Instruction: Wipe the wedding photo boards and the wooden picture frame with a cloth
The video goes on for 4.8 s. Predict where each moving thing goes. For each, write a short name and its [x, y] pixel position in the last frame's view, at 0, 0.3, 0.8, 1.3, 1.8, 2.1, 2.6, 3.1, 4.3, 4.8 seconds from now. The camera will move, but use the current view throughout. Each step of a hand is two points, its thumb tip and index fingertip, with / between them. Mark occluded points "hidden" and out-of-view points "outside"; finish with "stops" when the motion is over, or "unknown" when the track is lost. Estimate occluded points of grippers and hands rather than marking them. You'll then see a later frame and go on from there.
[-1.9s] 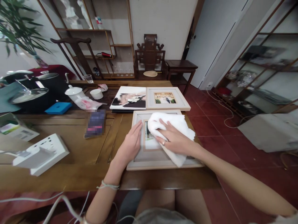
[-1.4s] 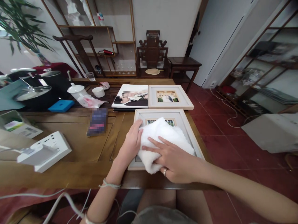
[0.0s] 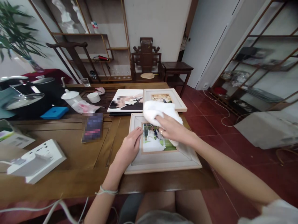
white cloth: [163, 117] [155, 117] [180, 104] [175, 146] [171, 120] [167, 149] [170, 125] [165, 150] [168, 142] [170, 159]
wooden frame with green garden wedding photo: [159, 138] [159, 138] [159, 138] [159, 138] [159, 138] [159, 138] [159, 138] [159, 138] [164, 144] [160, 142]
left hand: [140, 137]/[145, 132] [140, 137]/[145, 131] [140, 137]/[144, 130] [140, 136]/[144, 130] [140, 137]/[145, 132] [140, 136]/[144, 131] [140, 135]/[143, 129] [137, 133]/[137, 125] [137, 141]/[138, 138] [141, 147]/[136, 139]
right hand: [161, 128]/[154, 123] [154, 127]/[144, 126] [188, 117]/[178, 116] [169, 165]/[160, 162] [161, 132]/[154, 126] [164, 173]/[155, 171] [159, 134]/[151, 129] [166, 172]/[156, 178] [164, 163]/[151, 158] [194, 174]/[182, 168]

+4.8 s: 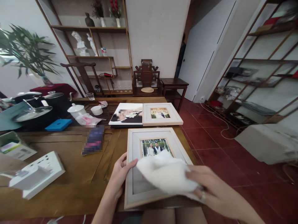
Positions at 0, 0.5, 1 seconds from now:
white cloth: [167, 172] [206, 156] [184, 171]
wooden frame with green garden wedding photo: [157, 155] [129, 133] [157, 110]
left hand: [140, 159]/[135, 152] [105, 146]/[102, 141] [133, 117]/[135, 112]
right hand: [189, 187]/[178, 181] [209, 191]/[199, 181] [219, 117]/[194, 120]

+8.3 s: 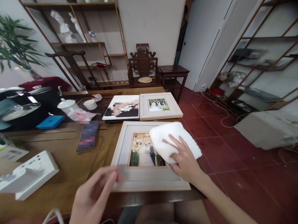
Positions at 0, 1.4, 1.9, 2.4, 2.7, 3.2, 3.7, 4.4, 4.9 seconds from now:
white cloth: [175, 142] [183, 163] [169, 123] [177, 163] [171, 127] [172, 166] [163, 129] [167, 159] [165, 126]
right hand: [176, 162]/[168, 163] [179, 187]/[165, 183] [165, 134]/[156, 129] [171, 188]/[157, 179] [159, 139]/[155, 131] [167, 191]/[153, 186] [156, 143]/[150, 138] [172, 180]/[154, 174] [160, 142]/[154, 139]

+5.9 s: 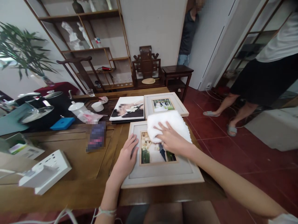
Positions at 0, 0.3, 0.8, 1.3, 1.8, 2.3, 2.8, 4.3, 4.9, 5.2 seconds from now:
white cloth: [168, 128] [179, 161] [172, 121] [181, 174] [170, 120] [174, 159] [165, 132] [146, 124] [176, 122] [184, 143]
right hand: [165, 142]/[155, 139] [177, 184]/[164, 183] [166, 135]/[158, 130] [173, 204]/[164, 198] [168, 133]/[158, 132] [161, 185]/[155, 179] [154, 143]/[147, 139] [147, 134]/[138, 135] [177, 132]/[168, 130] [178, 161]/[170, 158]

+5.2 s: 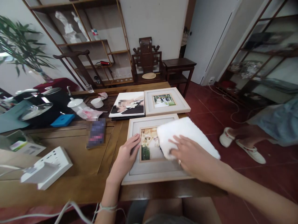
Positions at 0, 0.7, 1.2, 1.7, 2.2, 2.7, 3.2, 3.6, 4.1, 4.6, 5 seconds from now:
white cloth: [185, 139] [174, 120] [180, 148] [172, 123] [173, 150] [171, 123] [170, 152] [169, 121] [168, 158] [166, 128] [168, 155]
right hand: [179, 158]/[170, 154] [166, 134]/[160, 131] [177, 174]/[165, 171] [165, 137]/[158, 136] [169, 175]/[159, 168] [166, 136]/[156, 132] [165, 177]/[153, 169] [163, 135]/[154, 131] [169, 185]/[153, 180] [162, 142]/[152, 138] [166, 184]/[152, 180]

